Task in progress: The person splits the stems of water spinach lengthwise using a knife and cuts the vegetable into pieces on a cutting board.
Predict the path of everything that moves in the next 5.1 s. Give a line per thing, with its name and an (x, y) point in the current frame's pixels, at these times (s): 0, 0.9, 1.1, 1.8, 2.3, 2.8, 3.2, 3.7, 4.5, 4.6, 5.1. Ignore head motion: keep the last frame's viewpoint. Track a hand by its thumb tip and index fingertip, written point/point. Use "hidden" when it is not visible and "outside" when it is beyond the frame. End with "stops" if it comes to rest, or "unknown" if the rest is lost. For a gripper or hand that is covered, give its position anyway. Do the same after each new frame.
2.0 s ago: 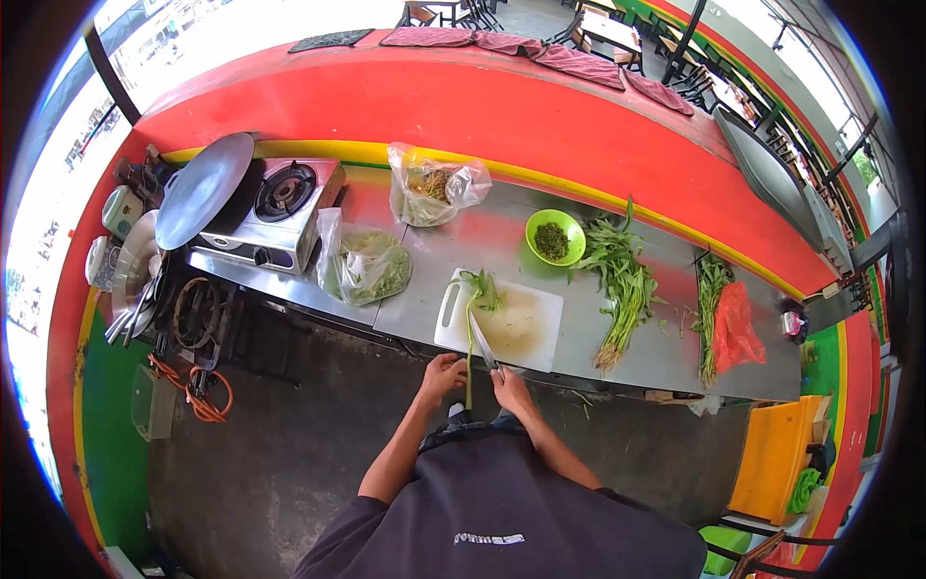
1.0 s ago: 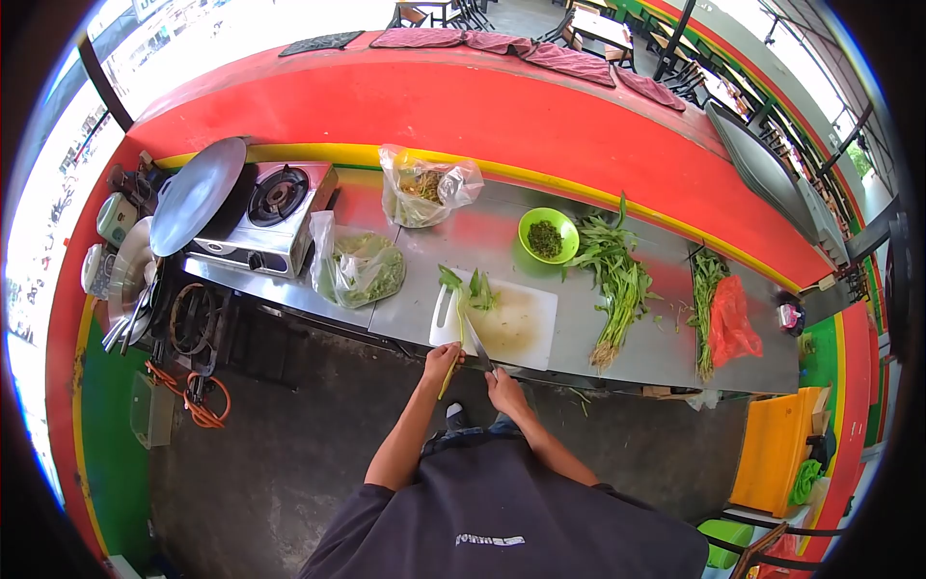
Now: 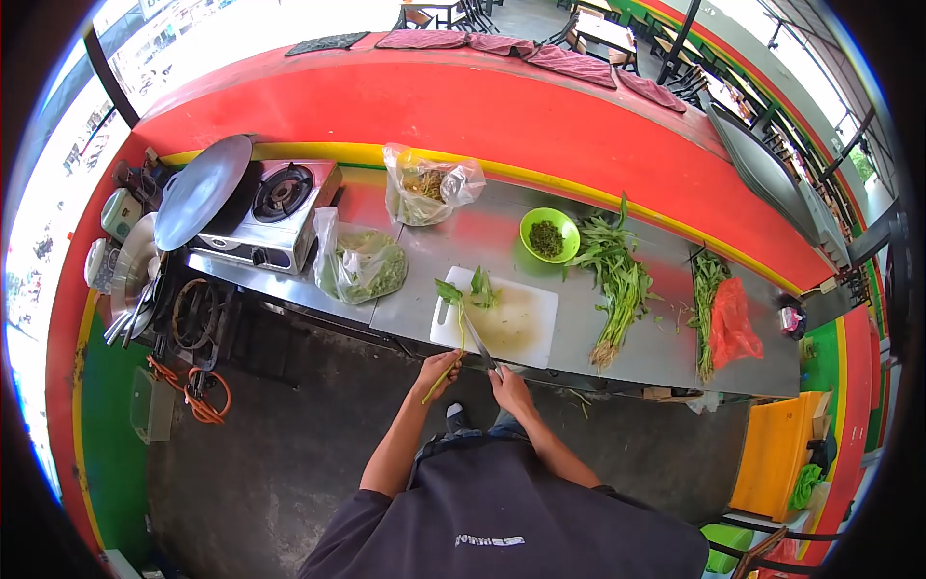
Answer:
kitchen knife: (483, 350) (491, 342) (497, 338) (494, 329) (486, 348) (486, 350) (489, 353) (478, 361) (472, 363) stops
left hand: (458, 349)/(466, 354) (456, 355)/(463, 361) (459, 356)/(463, 361) (461, 357)/(467, 363) (460, 361)/(466, 368) (455, 359)/(462, 364) (448, 352)/(446, 355) stops
right hand: (491, 371)/(497, 374) (503, 359)/(512, 357) (507, 350)/(512, 346) (507, 342)/(508, 340) (494, 367)/(504, 366) (492, 367)/(502, 370) (492, 372)/(502, 376) (486, 376)/(485, 391) (480, 372)/(473, 390) (478, 373)/(472, 391) (474, 378)/(473, 395)

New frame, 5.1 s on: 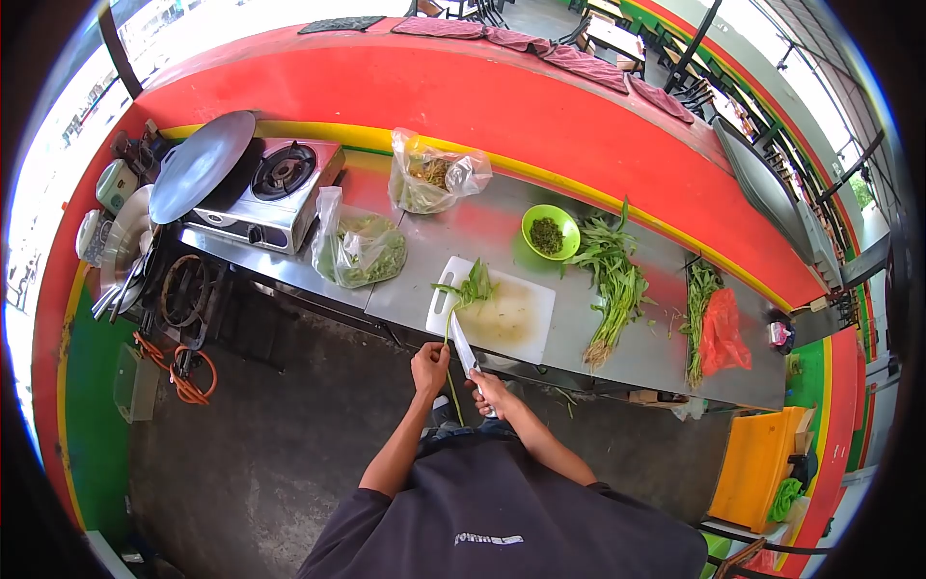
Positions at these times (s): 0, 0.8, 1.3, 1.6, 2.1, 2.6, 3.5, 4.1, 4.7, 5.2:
kitchen knife: (467, 356) (467, 354) (464, 349) (471, 348) (518, 335) (531, 308) (501, 327) (497, 324) stops
single water spinach stem: (446, 349) (447, 350) (453, 359) (440, 348) (473, 341) (480, 341) (479, 332) stops
left hand: (447, 347)/(442, 348) (447, 347)/(445, 347) (453, 353)/(452, 354) (441, 336)/(439, 335) (469, 324)/(462, 322) (481, 336)/(476, 342) (474, 331)/(485, 332) (477, 333)/(488, 328) stops
right hand: (470, 369)/(467, 386) (470, 368)/(467, 386) (468, 364)/(465, 382) (475, 368)/(474, 385) (484, 374)/(493, 365) (508, 355)/(509, 359) (500, 395)/(504, 356) (493, 392)/(501, 352) stops

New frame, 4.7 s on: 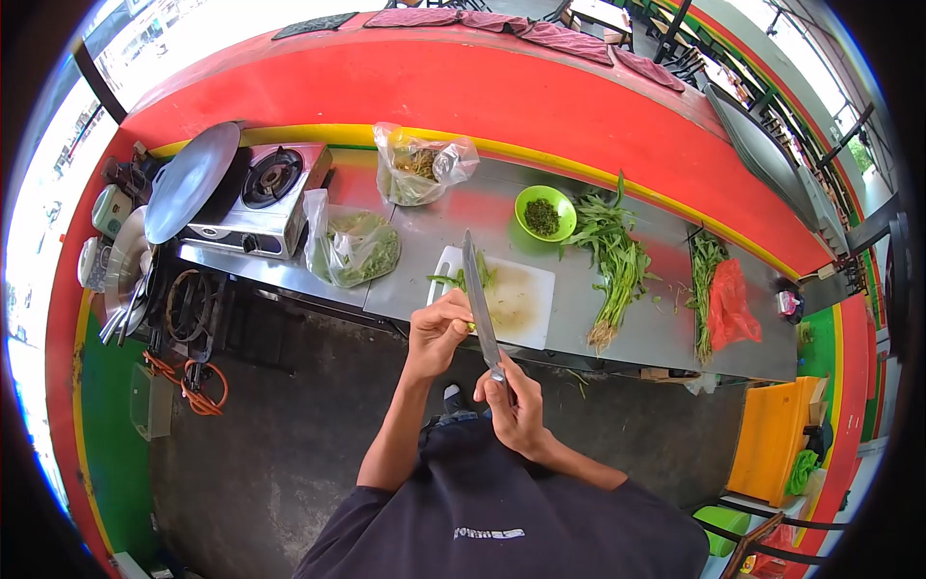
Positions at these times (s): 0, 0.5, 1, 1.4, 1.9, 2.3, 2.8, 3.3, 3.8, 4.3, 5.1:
kitchen knife: (482, 316) (477, 321) (469, 336) (458, 339) (461, 331) (468, 324) (468, 319) (476, 324) (491, 319) (487, 326) (511, 314)
single water spinach stem: (469, 326) (469, 329) (467, 330) (461, 325) (461, 319) (470, 331) (479, 341) (480, 342) (493, 348) (485, 336) (514, 336)
left hand: (465, 326)/(474, 323) (467, 327)/(477, 326) (463, 331)/(471, 329) (451, 330)/(462, 327) (453, 315)/(462, 314) (463, 330)/(465, 327) (474, 341)/(479, 339) (475, 334)/(486, 328) (493, 344)/(492, 349) (482, 331)/(488, 337) (506, 331)/(509, 337)
right hand: (486, 382)/(491, 339) (482, 385)/(488, 345) (481, 389)/(484, 350) (476, 388)/(479, 352) (473, 384)/(479, 348) (477, 382)/(481, 345) (481, 381)/(485, 344) (491, 384)/(494, 347) (501, 382)/(506, 344) (498, 386)/(504, 349) (519, 380)/(525, 342)

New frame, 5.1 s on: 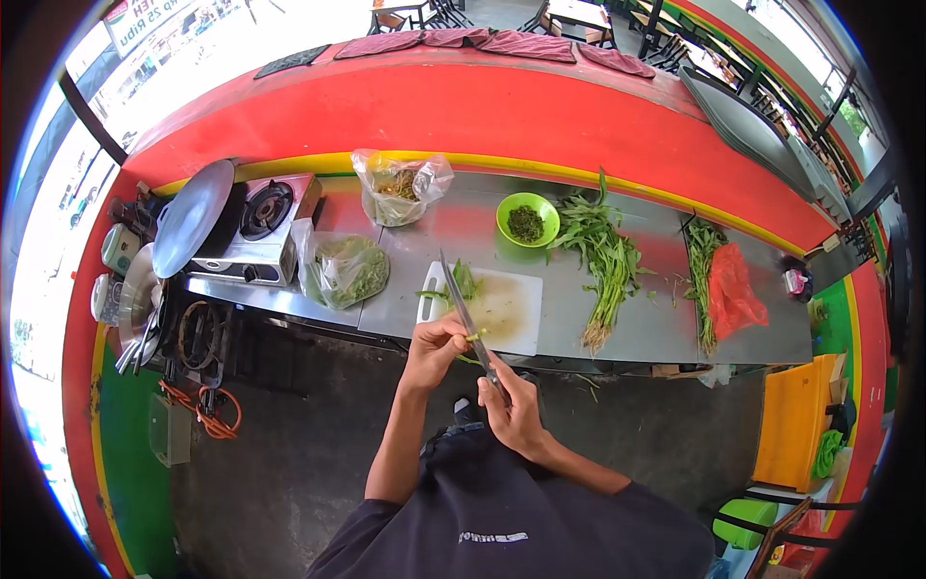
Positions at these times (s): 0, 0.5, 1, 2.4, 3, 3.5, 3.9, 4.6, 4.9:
kitchen knife: (467, 320) (466, 325) (465, 329) (453, 322) (454, 317) (456, 305) (445, 311) (453, 307) (451, 303)
single water spinach stem: (472, 340) (470, 338) (464, 332) (450, 316) (450, 310) (459, 316) (439, 303) (452, 311) (455, 314)
left hand: (462, 336)/(469, 342) (464, 334)/(468, 340) (457, 328)/(464, 328) (447, 321)/(451, 321) (439, 312)/(452, 318) (453, 315)/(458, 322) (434, 303)/(447, 312) (442, 313)/(450, 317) (449, 321)/(455, 320)
right hand: (480, 383)/(484, 346) (477, 382)/(481, 345) (479, 388)/(482, 352) (472, 377)/(473, 343) (471, 372)/(472, 339) (469, 360)/(473, 326) stops

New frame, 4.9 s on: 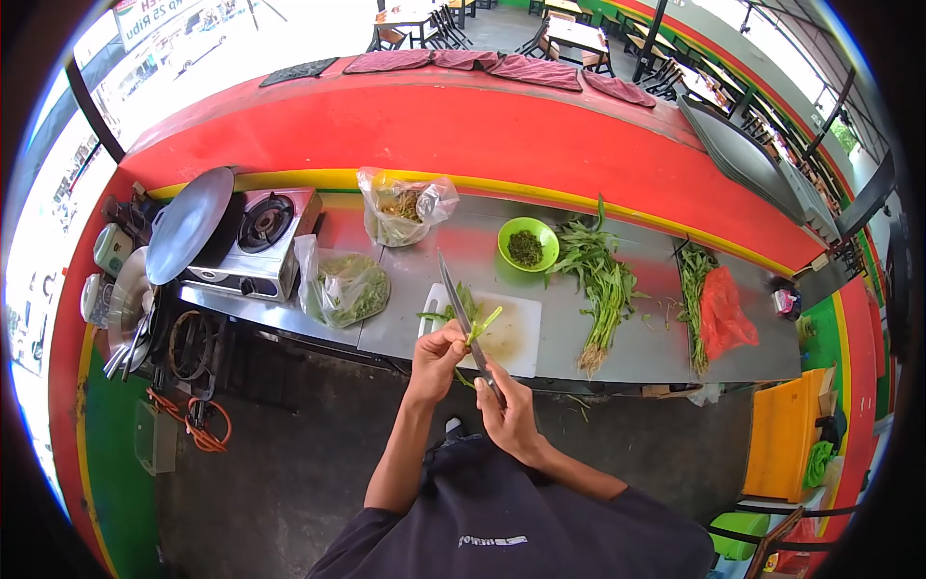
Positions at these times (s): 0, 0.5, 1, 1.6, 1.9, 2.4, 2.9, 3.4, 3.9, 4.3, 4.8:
single water spinach stem: (470, 339) (456, 337) (470, 341) (467, 341) (469, 339) (479, 348) (466, 346) (473, 351) (488, 348) (472, 344) (462, 339)
left hand: (465, 346)/(471, 345) (446, 338)/(456, 345) (459, 345)/(467, 350) (461, 345)/(469, 348) (458, 343)/(469, 345) (468, 348)/(475, 353) (462, 346)/(463, 353) (459, 343)/(473, 348) (444, 361)/(491, 331) (452, 346)/(467, 320) (470, 344)/(468, 332)
right hand: (477, 384)/(482, 352) (471, 392)/(474, 360) (479, 392)/(484, 359) (478, 390)/(483, 359) (481, 392)/(483, 361) (485, 389)/(489, 358) (479, 392)/(482, 361) (485, 397)/(489, 365) (503, 372)/(500, 345) (500, 366)/(492, 336) (495, 365)/(504, 334)

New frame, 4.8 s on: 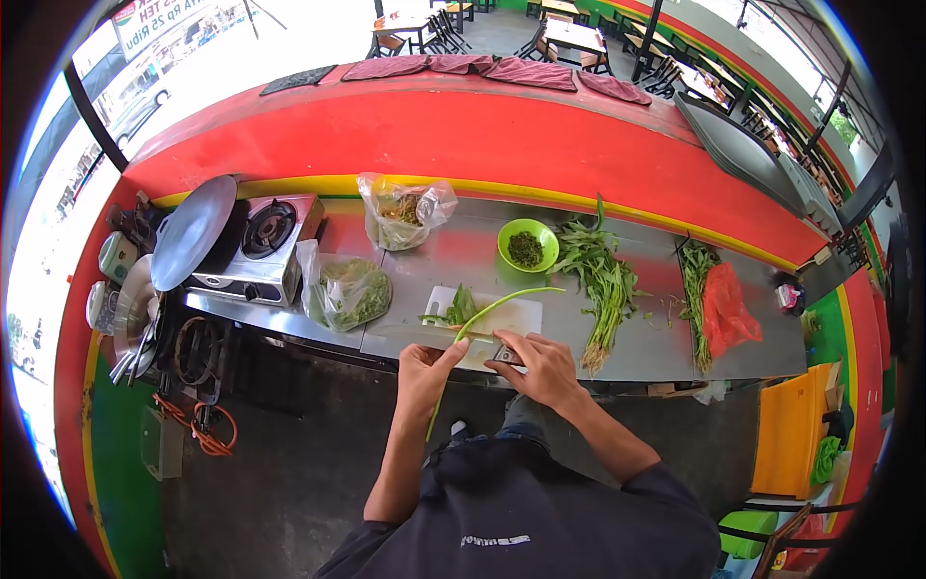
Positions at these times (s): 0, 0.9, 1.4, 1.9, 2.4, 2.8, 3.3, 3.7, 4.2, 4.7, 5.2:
kitchen knife: (466, 345) (455, 340) (453, 342) (444, 337) (447, 340) (444, 335) (438, 332) (444, 330) (454, 332) (488, 360) (529, 400)
single water spinach stem: (459, 337) (448, 327) (440, 328) (431, 323) (438, 316) (447, 314) (466, 318) (448, 312) (460, 320) (491, 338) (542, 395)
left hand: (466, 342)/(465, 331) (447, 329)/(449, 338) (443, 330)/(447, 333) (431, 323)/(434, 322) (441, 316)/(443, 319) (451, 316)/(454, 317) (468, 319)/(469, 318) (449, 312)/(452, 315) (462, 324)/(463, 322) (499, 341)/(499, 343) (546, 401)/(544, 400)
right hand: (491, 363)/(500, 332) (485, 363)/(495, 333) (481, 366)/(489, 334) (474, 360)/(485, 328) (475, 362)/(483, 330) (473, 359)/(484, 326) (470, 361)/(480, 328) (475, 356)/(487, 325) (484, 362)/(498, 331) (509, 393)/(530, 367) (546, 439)/(572, 417)

